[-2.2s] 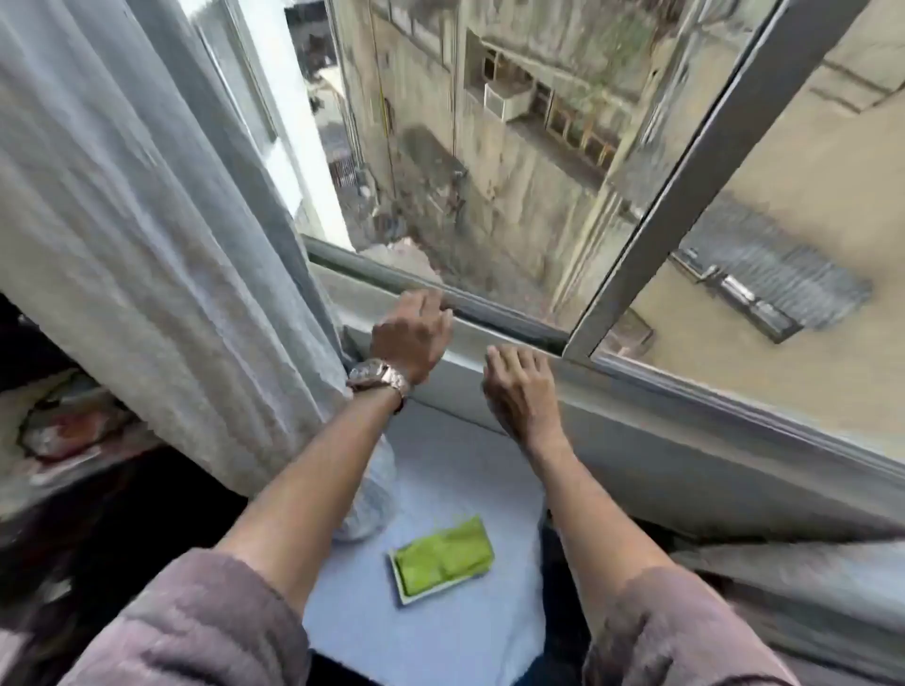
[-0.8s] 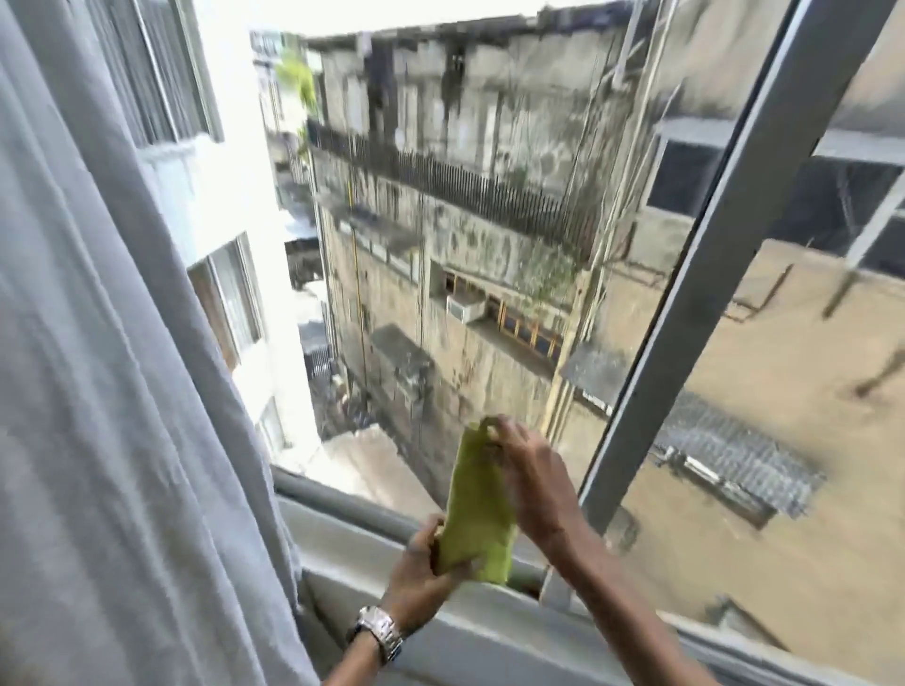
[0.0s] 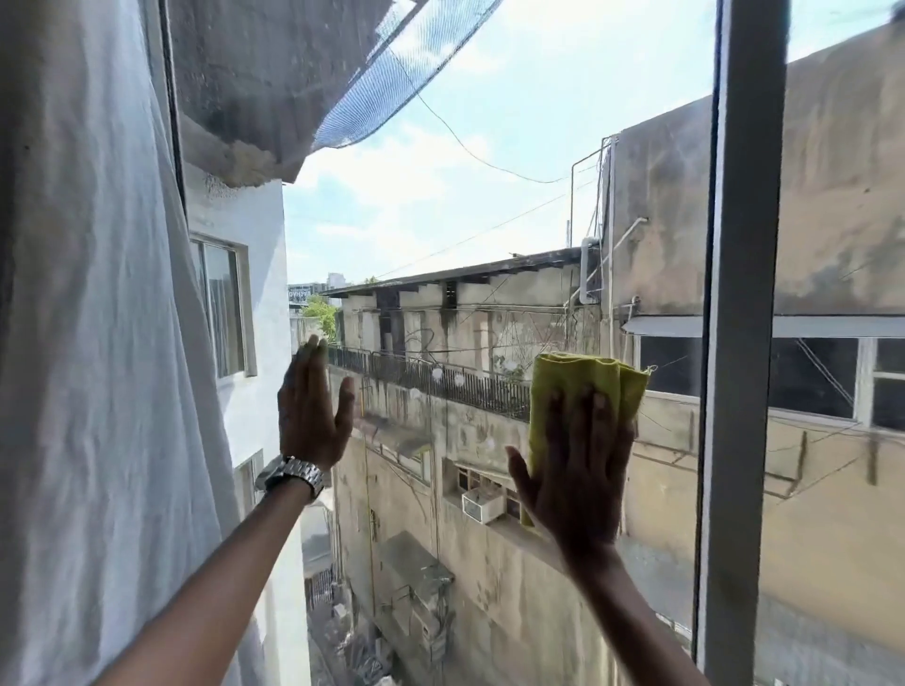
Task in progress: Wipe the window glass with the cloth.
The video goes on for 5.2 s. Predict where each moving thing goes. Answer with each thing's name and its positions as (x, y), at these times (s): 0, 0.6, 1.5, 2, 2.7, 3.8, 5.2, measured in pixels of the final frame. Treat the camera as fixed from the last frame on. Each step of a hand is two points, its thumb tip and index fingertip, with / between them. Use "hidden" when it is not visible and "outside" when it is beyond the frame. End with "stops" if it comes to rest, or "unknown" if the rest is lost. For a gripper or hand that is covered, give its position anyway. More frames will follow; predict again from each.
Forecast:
folded yellow-green cloth: (580, 424) (473, 387) (505, 362) (433, 376) (400, 425) (356, 345) (545, 384)
left hand: (346, 379)/(322, 348) (334, 373)/(322, 332) (330, 377)/(314, 334) (316, 379)/(298, 338) stops
right hand: (518, 441)/(566, 391) (447, 417)/(485, 362) (465, 367)/(539, 333) (424, 383)/(468, 350) (412, 433)/(439, 396) (342, 383)/(372, 325) (518, 399)/(578, 344)

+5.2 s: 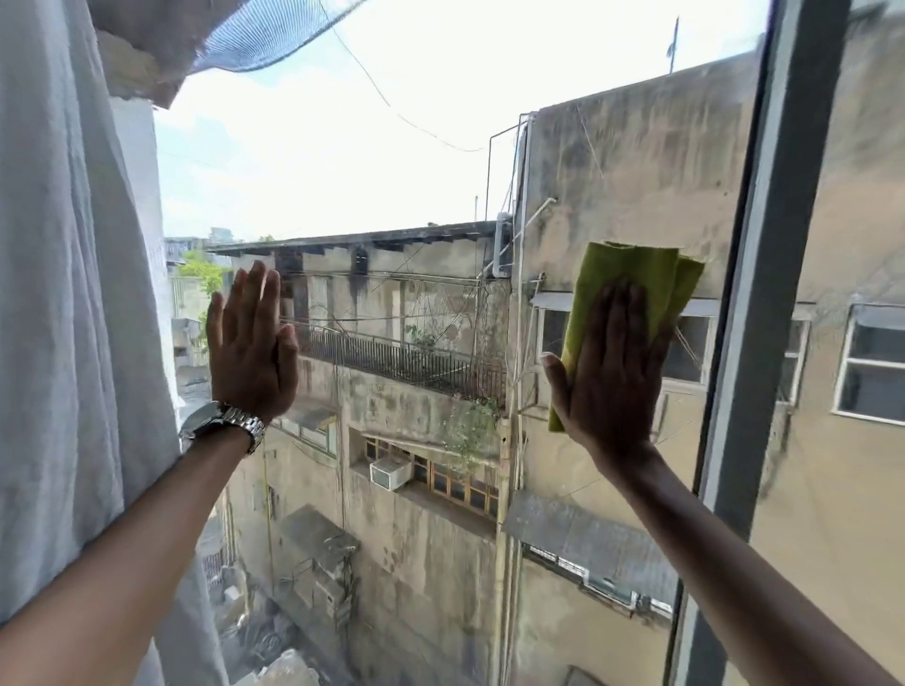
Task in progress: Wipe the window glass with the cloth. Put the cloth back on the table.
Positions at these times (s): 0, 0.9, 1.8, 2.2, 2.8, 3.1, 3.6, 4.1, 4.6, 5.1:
folded yellow-green cloth: (622, 322) (579, 394) (385, 212) (553, 192) (519, 425) (505, 388) (405, 301) (587, 318) (549, 381) outside
left hand: (287, 327)/(269, 275) (320, 319)/(289, 263) (292, 322)/(278, 270) (293, 321)/(277, 270) (330, 362)/(312, 314) (331, 363)/(312, 315) (329, 365)/(310, 313) (331, 362)/(310, 312) (545, 431)/(495, 424) outside
right hand: (547, 347)/(612, 289) (507, 432)/(560, 381) (321, 238)/(360, 182) (484, 221)/(544, 156) (454, 452)/(506, 399) (434, 411)/(493, 357) (344, 348)/(389, 274) (502, 355)/(584, 304) (576, 357)/(566, 323) outside

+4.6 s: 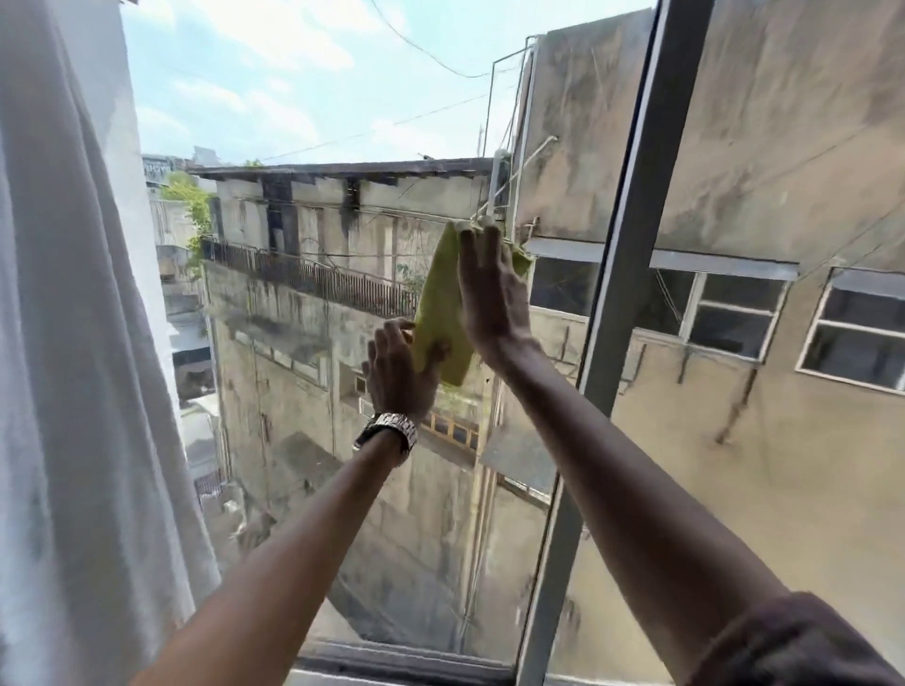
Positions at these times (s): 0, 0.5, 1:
folded yellow-green cloth: (455, 301) outside outside
left hand: (449, 342)/(412, 336) outside outside
right hand: (475, 282)/(473, 254) outside/(462, 681) outside

